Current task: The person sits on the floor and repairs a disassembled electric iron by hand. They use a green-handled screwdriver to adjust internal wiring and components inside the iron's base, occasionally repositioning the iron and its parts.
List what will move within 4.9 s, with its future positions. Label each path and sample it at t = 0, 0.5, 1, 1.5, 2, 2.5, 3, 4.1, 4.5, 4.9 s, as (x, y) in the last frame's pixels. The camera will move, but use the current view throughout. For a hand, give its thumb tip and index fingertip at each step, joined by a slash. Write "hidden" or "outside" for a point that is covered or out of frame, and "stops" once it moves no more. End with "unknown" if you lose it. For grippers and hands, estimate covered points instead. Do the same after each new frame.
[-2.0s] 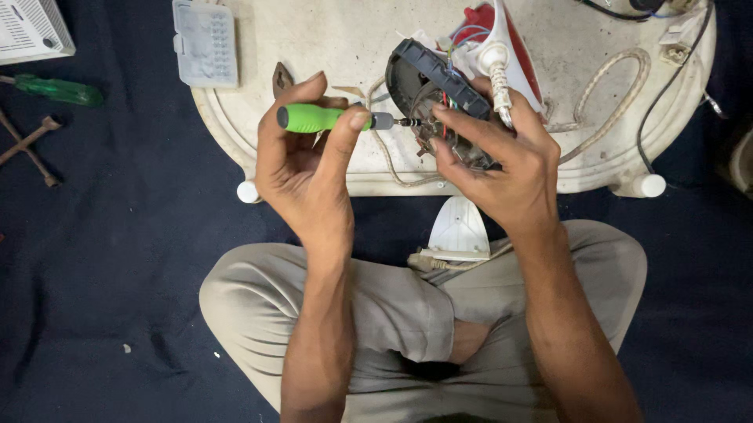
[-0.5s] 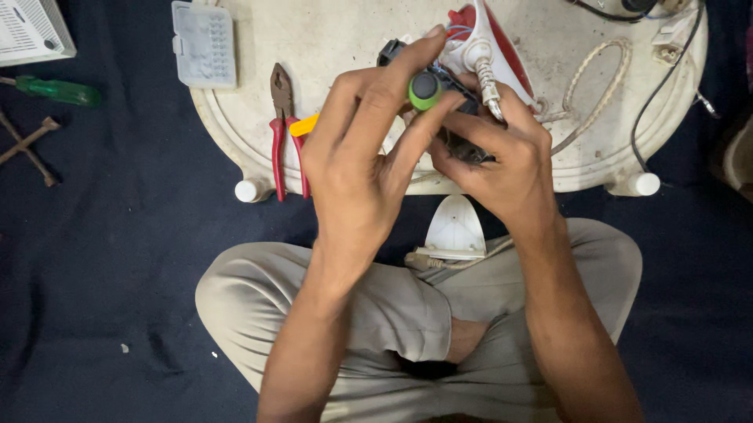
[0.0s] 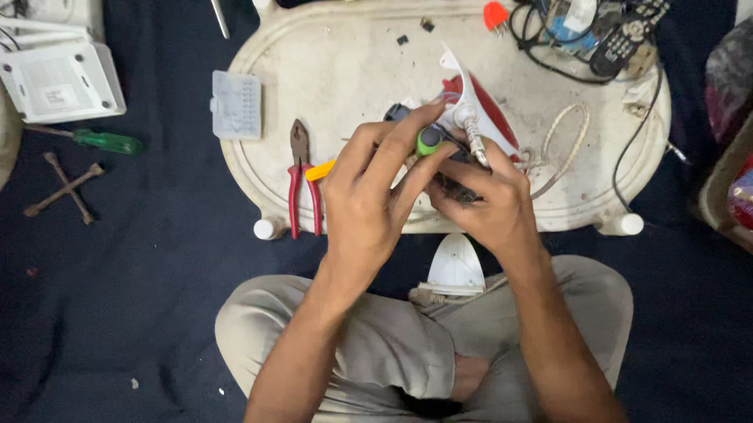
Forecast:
light green screwdriver: (429, 140) (423, 148) (425, 152) (432, 151) (430, 161) (430, 171) (431, 174) (437, 165) (446, 160) (446, 172)
left hand: (446, 153)/(433, 105) (445, 161)/(429, 112) (445, 167)/(430, 119) (448, 158)/(424, 122) (448, 160)/(432, 133) (455, 165)/(447, 138) (461, 167)/(450, 143) (461, 166)/(456, 146) (436, 154)/(454, 122) (471, 164)/(467, 138)

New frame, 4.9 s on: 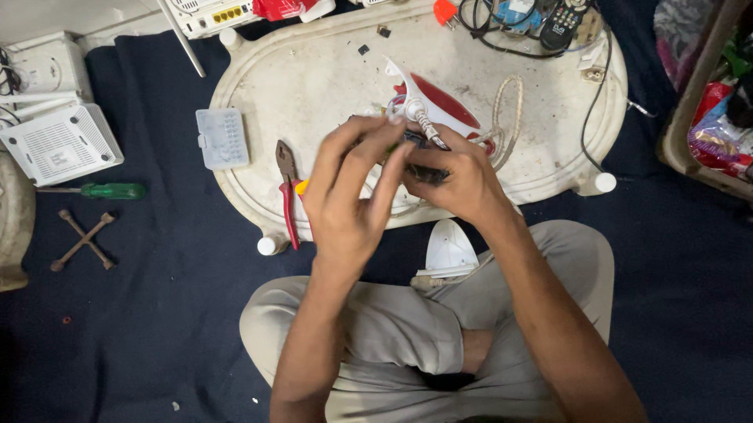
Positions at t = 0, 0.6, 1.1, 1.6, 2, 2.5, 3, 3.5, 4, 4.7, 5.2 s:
dark iron base with wiring: (414, 153) (404, 147) (402, 143) (399, 143) (404, 145) (401, 142) (402, 142) (405, 146) (411, 150) (396, 137) (396, 137)
left hand: (406, 148)/(391, 126) (400, 148)/(380, 140) (395, 149)/(376, 139) (401, 162)/(383, 151) (396, 150)/(389, 125) (405, 157)/(383, 116) (401, 151)/(387, 133) (395, 151)/(390, 124) (400, 161)/(397, 142) (395, 157)/(379, 138) (400, 152)/(376, 135)

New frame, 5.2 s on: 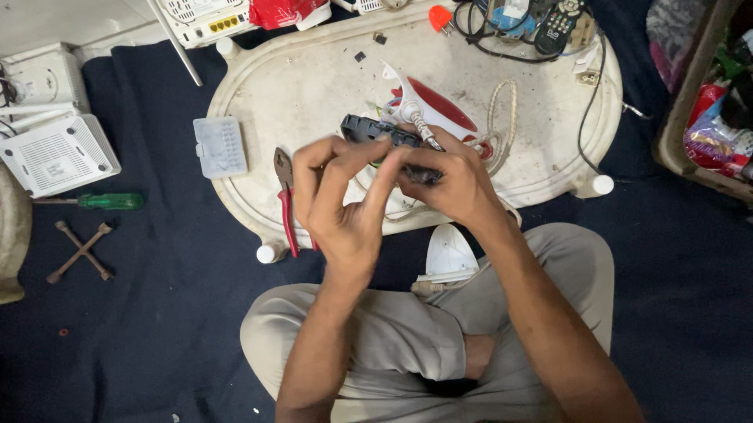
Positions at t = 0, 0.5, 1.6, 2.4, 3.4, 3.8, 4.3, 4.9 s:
light green screwdriver: (374, 163) hidden hidden hidden (366, 149) (369, 149) (373, 149) (377, 149)
left hand: (399, 158)/(376, 142) (396, 163)/(396, 135) (399, 162)/(385, 143) (383, 158)/(364, 142) (385, 148)/(359, 139) (393, 146)/(369, 134) (399, 146)/(373, 139) (390, 146)/(373, 137)

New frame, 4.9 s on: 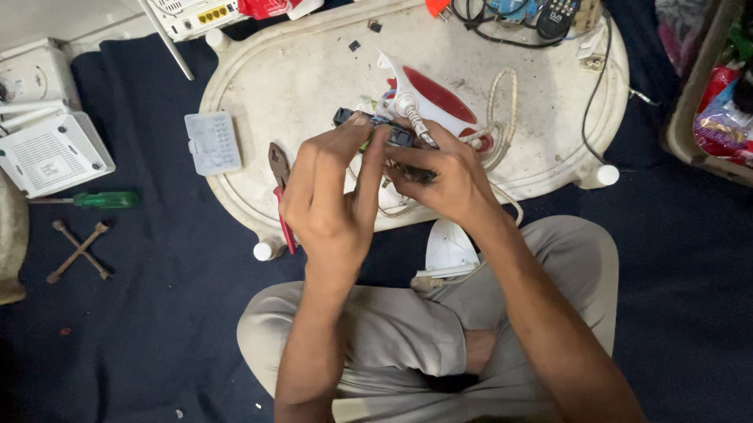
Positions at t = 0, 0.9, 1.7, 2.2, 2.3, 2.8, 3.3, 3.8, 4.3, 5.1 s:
light green screwdriver: (366, 143) (348, 157) (365, 150) (363, 161) (360, 162) (349, 166) (335, 148) (319, 160) (357, 213) (378, 204)
dark iron base with wiring: (395, 143) (386, 142) (397, 155) (389, 153) (388, 152) (388, 160) (384, 156) (379, 152) (381, 141) (383, 144)
red and white iron housing with cord: (427, 99) (423, 100) (420, 108) (421, 108) (419, 108) (415, 110) (417, 107) (421, 101) (430, 98) (429, 99)
left hand: (381, 140)/(361, 131) (373, 148)/(352, 137) (385, 141)/(363, 132) (385, 158)/(367, 147) (385, 158)/(365, 148) (377, 168)/(362, 148) (335, 147)/(308, 127) (266, 140)/(284, 122) (359, 157)/(364, 160) (401, 190)/(396, 182)
right hand: (391, 175)/(389, 147) (392, 176)/(384, 144) (393, 188)/(385, 163) (392, 185)/(387, 160) (394, 185)/(387, 162) (396, 190)/(389, 167) (404, 179)/(385, 158) (411, 177)/(390, 152) (403, 166)/(406, 108) (419, 164)/(428, 122)

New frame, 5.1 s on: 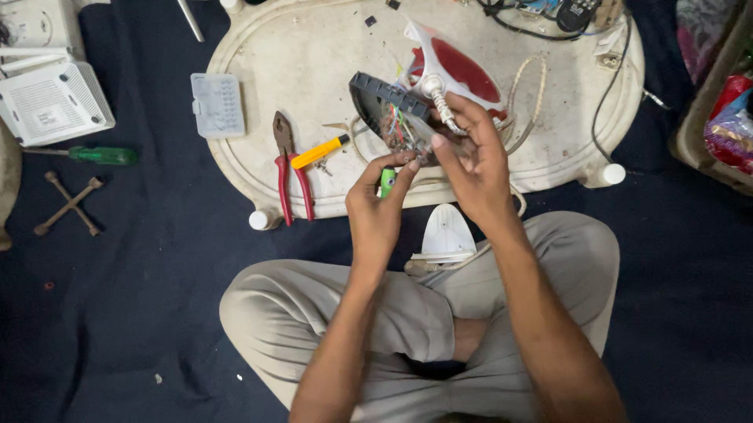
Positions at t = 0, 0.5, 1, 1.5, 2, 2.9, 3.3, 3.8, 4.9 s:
light green screwdriver: (387, 182) (404, 182) (398, 179) (386, 185) (397, 179) (394, 179) (395, 175) (392, 171) (341, 199)
left hand: (413, 169)/(408, 159) (429, 168)/(425, 146) (425, 165)/(420, 149) (410, 168)/(406, 158) (421, 161)/(416, 147) (417, 162)/(410, 149) (421, 159)/(417, 145) (421, 159)/(418, 148) (322, 150)/(330, 148)
right hand: (435, 143)/(449, 97) (448, 145)/(448, 128) (445, 154)/(445, 138) (451, 145)/(444, 132) (448, 143)/(446, 130) (449, 146)/(442, 131) (447, 148)/(445, 132) (438, 151)/(443, 135) (434, 143)/(459, 131)

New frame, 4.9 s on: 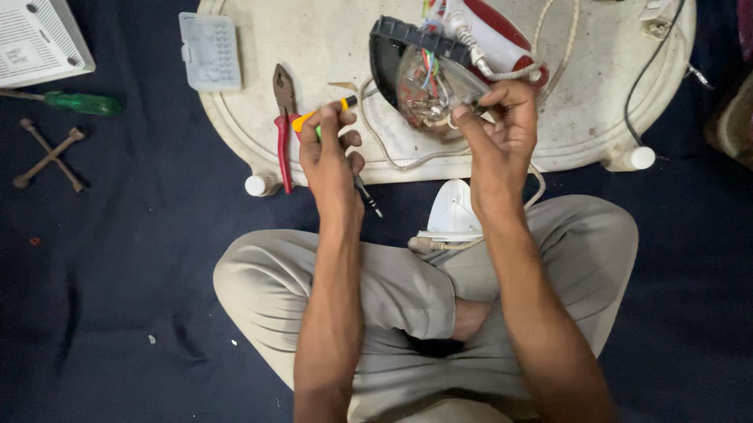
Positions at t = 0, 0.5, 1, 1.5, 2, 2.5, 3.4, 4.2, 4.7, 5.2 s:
light green screwdriver: (346, 170) (346, 134) (349, 125) (398, 156) (405, 129) (387, 121) (372, 114) (394, 112) (407, 144) (439, 184)
dark iron base with wiring: (426, 78) (429, 77) (425, 77) (423, 73) (427, 62) (420, 60) (412, 43) (401, 23) (449, 81) (453, 114)
left hand: (327, 114)/(336, 112) (353, 133)/(343, 121) (357, 116)/(348, 117) (429, 135)/(423, 125) (436, 113)/(428, 97) (421, 111)/(420, 102) (406, 105)/(406, 96) (412, 101)/(406, 96) (433, 130)/(429, 122) (469, 179)/(468, 169)
right hand: (456, 114)/(487, 102) (461, 113)/(496, 99) (456, 113)/(489, 102) (452, 114)/(476, 103) (445, 116)/(465, 112) (440, 119)/(461, 116) (426, 131)/(449, 117) (419, 57)/(437, 27) (464, 136)/(489, 113) (467, 179)/(512, 148)

